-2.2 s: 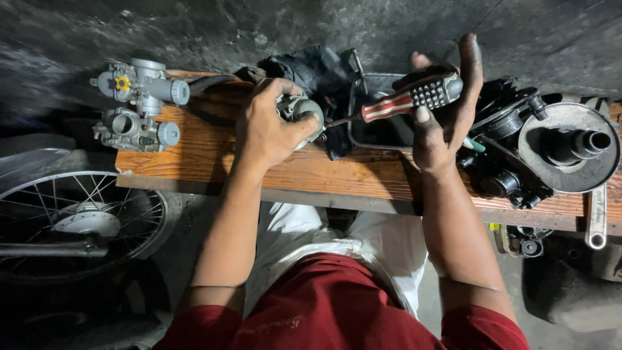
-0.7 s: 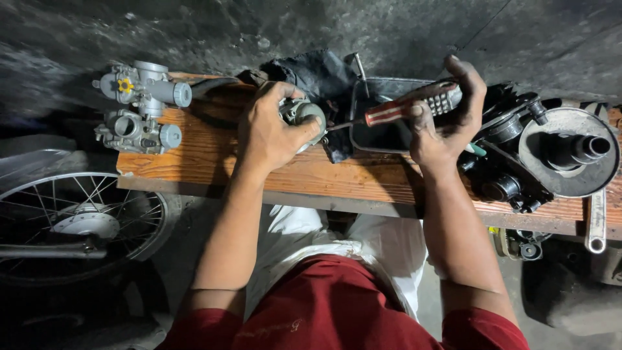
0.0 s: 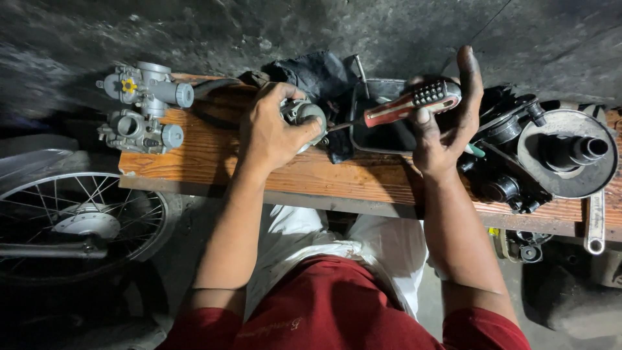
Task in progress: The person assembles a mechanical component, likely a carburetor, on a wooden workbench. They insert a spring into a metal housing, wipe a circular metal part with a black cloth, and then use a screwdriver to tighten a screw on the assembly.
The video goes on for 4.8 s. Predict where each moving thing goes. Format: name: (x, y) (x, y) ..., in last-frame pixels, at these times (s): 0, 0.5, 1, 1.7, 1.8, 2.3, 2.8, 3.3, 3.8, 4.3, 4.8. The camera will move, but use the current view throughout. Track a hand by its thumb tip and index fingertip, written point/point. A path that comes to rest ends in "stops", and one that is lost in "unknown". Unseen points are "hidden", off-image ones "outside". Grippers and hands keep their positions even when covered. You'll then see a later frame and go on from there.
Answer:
red and white flag-pattern screwdriver: (400, 106) (402, 109) (401, 107) (400, 105) (404, 108) (399, 81) (380, 82) (379, 83) (376, 82) (379, 78) (399, 75)
left hand: (316, 123)/(303, 102) (315, 122)/(302, 101) (315, 123)/(302, 102) (315, 123)/(302, 102) (315, 124)/(301, 103) (320, 118)/(302, 92) (318, 115)/(302, 110) (319, 117)/(305, 107) (319, 116)/(300, 114) (321, 114)/(302, 110) (334, 118)/(320, 99)
right hand: (423, 112)/(468, 55) (422, 114)/(454, 64) (419, 112)/(449, 68) (416, 109)/(455, 57) (420, 119)/(477, 56) (422, 81)/(479, 19) (403, 82)/(447, 28) (399, 84)/(442, 31) (397, 92)/(446, 21) (400, 88)/(443, 19) (423, 75)/(466, 21)

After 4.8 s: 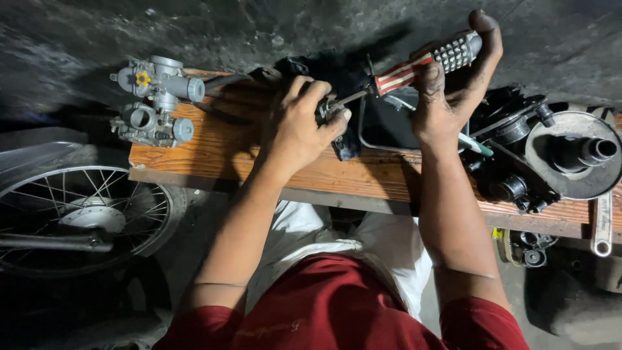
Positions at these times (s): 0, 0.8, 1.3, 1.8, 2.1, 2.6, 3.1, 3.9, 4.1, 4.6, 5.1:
red and white flag-pattern screwdriver: (410, 71) (416, 86) stops
right hand: (435, 71)/(478, 18) (439, 96)/(475, 47) (443, 91)/(472, 55) (465, 71)/(470, 44) (453, 76)/(474, 30) (454, 74)/(465, 43) (453, 77)/(477, 29) (451, 90)/(486, 32) (442, 86)/(488, 37) (447, 85)/(486, 36) (448, 76)/(479, 34)

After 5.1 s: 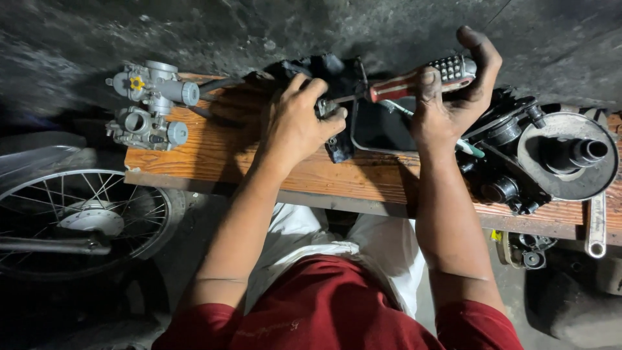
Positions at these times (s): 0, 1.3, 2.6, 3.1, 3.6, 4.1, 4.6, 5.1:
right hand: (432, 77)/(463, 35) (451, 81)/(458, 37) (438, 89)/(461, 31) (450, 81)/(456, 38) (435, 74)/(452, 45) (430, 79)/(462, 38) (434, 77)/(458, 38) (433, 76)/(468, 25)

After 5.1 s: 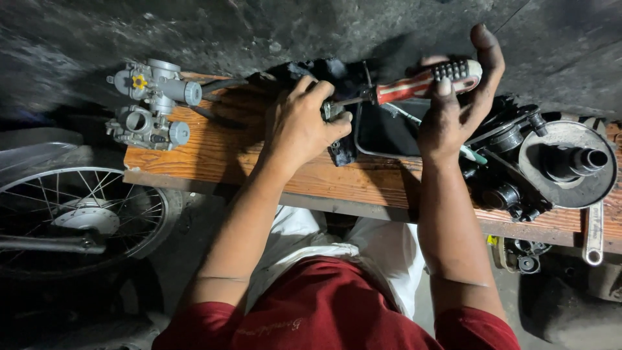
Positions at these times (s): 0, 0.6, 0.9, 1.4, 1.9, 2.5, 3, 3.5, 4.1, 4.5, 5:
right hand: (442, 82)/(478, 33) (438, 85)/(477, 35) (446, 90)/(473, 38) (446, 84)/(468, 41) (436, 85)/(465, 46) (435, 84)/(464, 45) (433, 80)/(458, 61) (437, 90)/(466, 46) (430, 83)/(459, 59) (430, 80)/(457, 68) (434, 82)/(461, 56)

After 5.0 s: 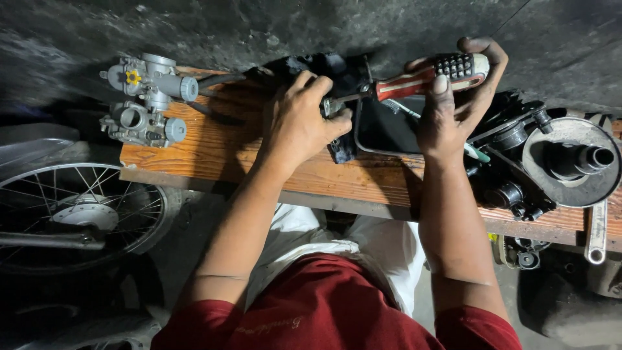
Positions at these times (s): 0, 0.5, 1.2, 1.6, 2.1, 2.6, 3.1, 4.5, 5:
red and white flag-pattern screwdriver: (412, 83) (413, 83) (415, 82) (415, 83) (413, 84) (454, 89) (420, 95) (396, 105) (396, 100)
metal carburetor with round cap: (327, 110) (327, 110) (327, 109) (327, 110) (327, 110) (325, 111) (302, 128) (304, 122) (306, 118)
left hand: (347, 112)/(328, 101) (347, 112)/(328, 99) (347, 112)/(330, 97) (347, 112)/(329, 98) (347, 112)/(331, 95) (343, 114)/(329, 98) (317, 128)/(302, 108) (314, 126)/(305, 103) (315, 123)/(307, 100)
right hand: (438, 79)/(466, 51) (437, 75)/(463, 56) (439, 74)/(464, 57) (438, 73)/(463, 58) (442, 78)/(470, 53) (501, 85)/(536, 54) (438, 96)/(489, 54) (438, 104)/(441, 70) (433, 94)/(440, 64)

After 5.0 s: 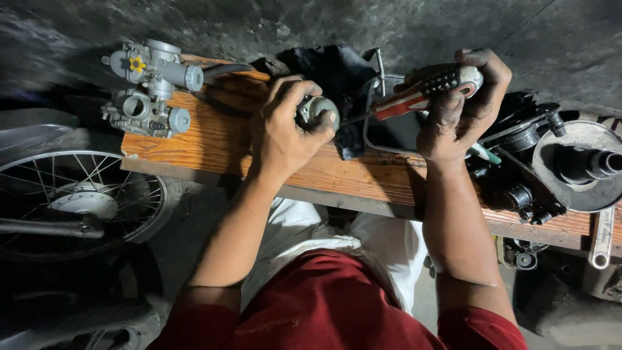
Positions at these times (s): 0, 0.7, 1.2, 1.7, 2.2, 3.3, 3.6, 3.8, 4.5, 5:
red and white flag-pattern screwdriver: (414, 98) (418, 104) (455, 83) (438, 86) (410, 93) (375, 88) (383, 101) (390, 109) (386, 121) (382, 124)
metal carburetor with round cap: (316, 114) (316, 118) (309, 128) (300, 140) (296, 139) (205, 163) (217, 141) (218, 136) (211, 126) (210, 125)
left hand: (325, 118)/(318, 94) (325, 124)/(317, 97) (326, 137)/(310, 109) (318, 167)/(294, 114) (316, 164)/(259, 110) (223, 176)/(167, 151) (240, 158)/(187, 134) (248, 147)/(189, 126) (231, 135)/(182, 118) (226, 134)/(181, 118)
right hand: (455, 93)/(461, 62) (452, 103)/(481, 56) (483, 91)/(545, 51) (462, 86)/(517, 42) (424, 97)/(471, 57) (380, 89)/(418, 59) (391, 99)/(427, 80) (402, 109)/(439, 88) (395, 121)/(429, 92) (388, 125)/(424, 96)

